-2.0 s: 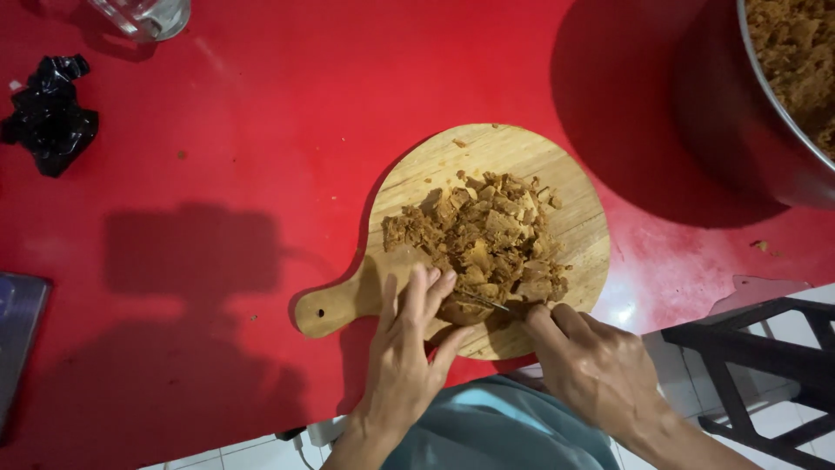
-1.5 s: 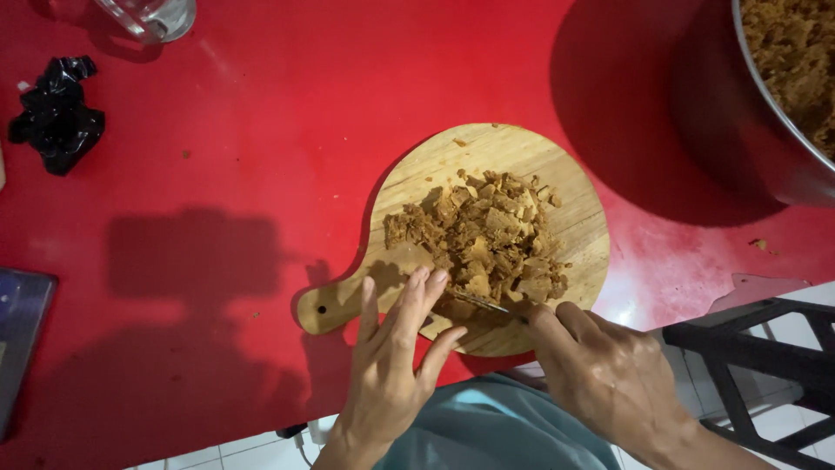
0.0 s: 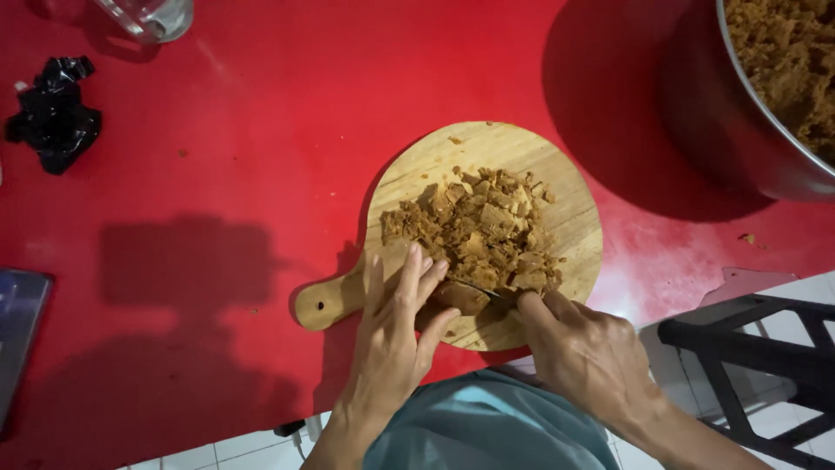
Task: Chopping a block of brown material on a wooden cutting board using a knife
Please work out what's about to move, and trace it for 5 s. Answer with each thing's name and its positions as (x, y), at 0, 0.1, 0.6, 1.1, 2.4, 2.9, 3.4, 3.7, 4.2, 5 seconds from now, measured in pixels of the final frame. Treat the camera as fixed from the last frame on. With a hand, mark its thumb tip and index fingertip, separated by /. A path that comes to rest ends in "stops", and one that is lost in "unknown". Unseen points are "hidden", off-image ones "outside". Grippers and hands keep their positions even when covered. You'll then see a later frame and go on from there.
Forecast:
kitchen knife with dark handle: (493, 294) (493, 292) (494, 298) (494, 297) (500, 284) (509, 278) (498, 295) stops
left hand: (458, 309)/(418, 255) (460, 313)/(423, 260) (456, 310)/(427, 270) (457, 305)/(432, 267) (457, 300)/(432, 255) (459, 295)/(438, 254) (463, 306)/(448, 272) (463, 301)/(443, 268) (466, 299)/(432, 246) (464, 300)/(446, 272)
right hand: (545, 315)/(538, 320) (549, 314)/(543, 320) (538, 317)/(542, 328) (538, 317)/(541, 327) (527, 309)/(545, 311) (541, 305)/(558, 314) (543, 309)/(546, 327) (539, 312)/(541, 324) (543, 308)/(542, 314) (543, 304)/(547, 319)

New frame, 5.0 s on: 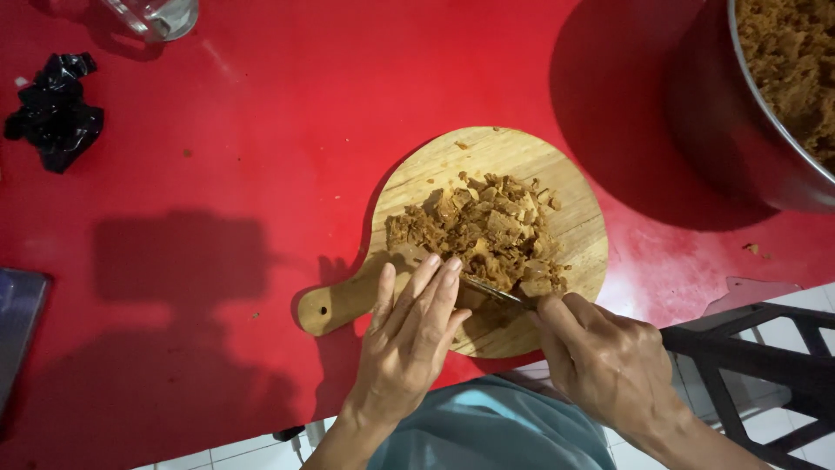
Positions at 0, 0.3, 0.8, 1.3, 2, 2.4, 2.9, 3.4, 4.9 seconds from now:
left hand: (468, 306)/(453, 278) (466, 303)/(446, 272) (468, 303)/(449, 274) (469, 302)/(449, 262) (474, 302)/(464, 282) (472, 302)/(463, 272) (473, 310)/(439, 266) (473, 307)/(457, 292) (478, 323)/(445, 268)
right hand: (549, 311)/(553, 326) (553, 310)/(550, 328) (541, 310)/(560, 321) (551, 318)/(550, 330) (554, 323)/(560, 347) (548, 324)/(553, 340) (534, 315)/(545, 322) (552, 323)/(552, 333) (539, 324)/(545, 331)

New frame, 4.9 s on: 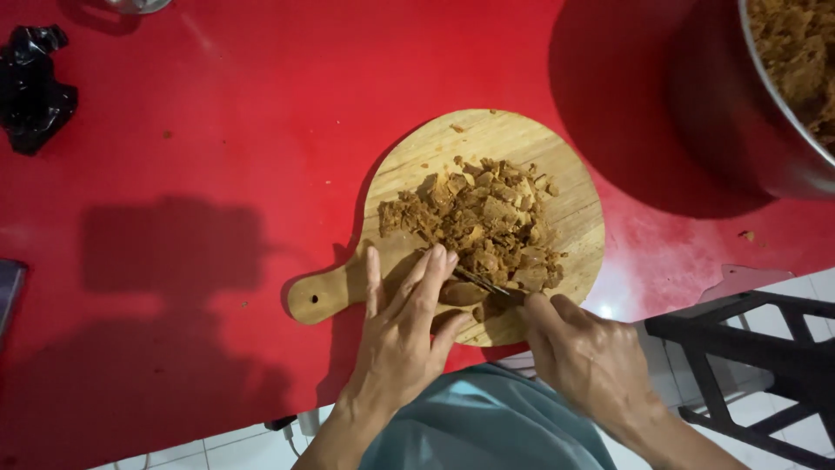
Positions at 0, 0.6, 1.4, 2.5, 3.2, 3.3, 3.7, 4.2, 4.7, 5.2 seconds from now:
left hand: (473, 310)/(440, 255) (462, 303)/(448, 285) (474, 301)/(458, 273) (465, 294)/(451, 276) (461, 299)/(456, 277) (463, 300)/(456, 272) (462, 295)/(454, 273) (452, 295)/(458, 300) (459, 298)/(467, 281) (461, 304)/(461, 302)
right hand: (535, 312)/(541, 319) (547, 312)/(554, 333) (536, 309)/(548, 320) (529, 299)/(546, 308) (529, 319)/(540, 334) (528, 317)/(538, 329) (535, 308)/(548, 321) (540, 310)/(545, 329) (543, 309)/(547, 328) (553, 311)/(560, 337)

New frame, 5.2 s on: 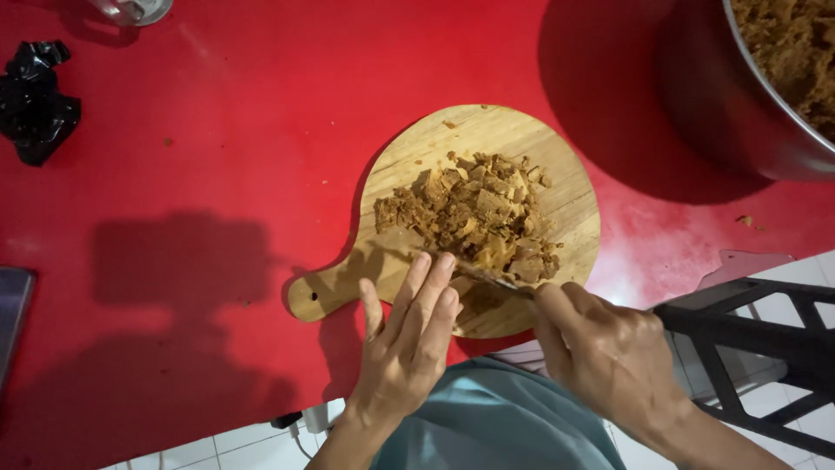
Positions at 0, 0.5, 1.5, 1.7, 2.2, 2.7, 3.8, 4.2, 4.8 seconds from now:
left hand: (455, 297)/(453, 293) (453, 293)/(448, 279) (451, 293)/(443, 282) (450, 292)/(443, 279) (448, 287)/(447, 267) (447, 292)/(429, 251) (450, 300)/(434, 278) (456, 300)/(428, 266) (464, 306)/(425, 254)
right hand: (547, 300)/(554, 326) (538, 301)/(546, 328) (537, 304)/(545, 327) (535, 305)/(543, 326) (533, 307)/(544, 325) (531, 310)/(539, 319) (525, 314)/(537, 331) (531, 312)/(540, 331) (528, 311)/(535, 319)

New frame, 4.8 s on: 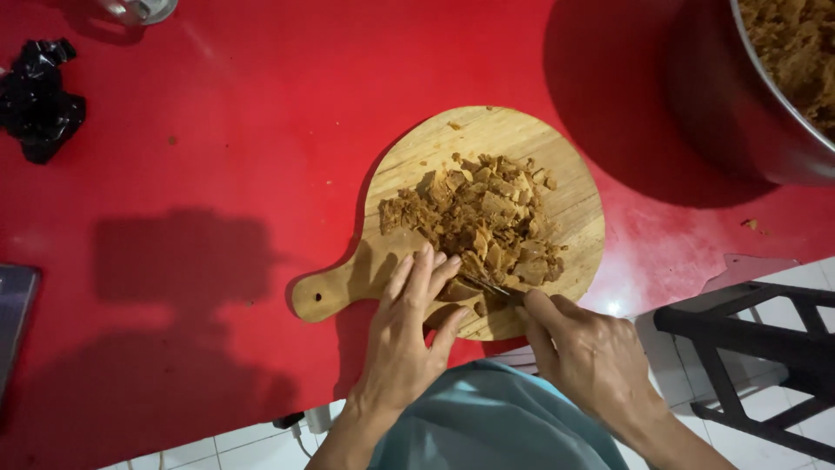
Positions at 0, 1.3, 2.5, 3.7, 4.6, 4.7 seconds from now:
left hand: (468, 307)/(429, 254) (452, 303)/(436, 284) (463, 302)/(437, 259) (457, 305)/(432, 274) (456, 308)/(434, 296) (454, 308)/(436, 297)

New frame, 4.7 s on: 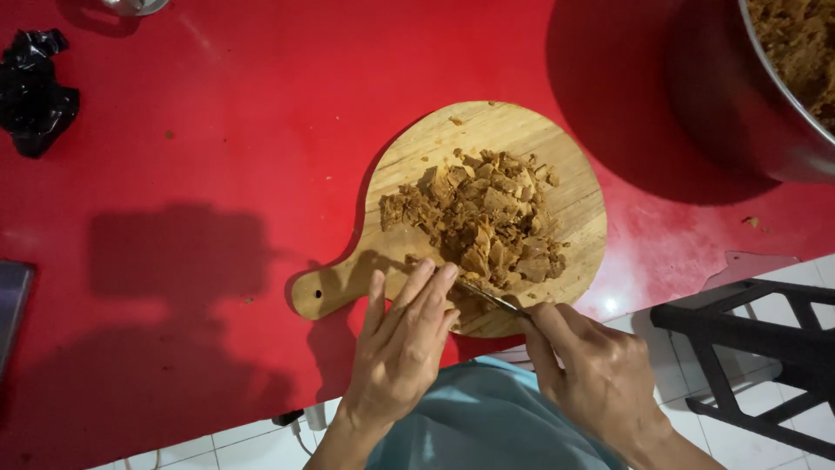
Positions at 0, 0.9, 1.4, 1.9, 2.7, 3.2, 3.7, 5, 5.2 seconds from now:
left hand: (457, 306)/(440, 295) (452, 299)/(435, 283) (455, 294)/(434, 269) (459, 298)/(433, 264) (463, 298)/(446, 268) (458, 303)/(442, 277) (449, 299)/(432, 269) stops
right hand: (531, 322)/(539, 333) (524, 322)/(541, 341) (526, 318)/(534, 327) (523, 314)/(537, 322) (518, 319)/(525, 322) (525, 324)/(535, 331) stops

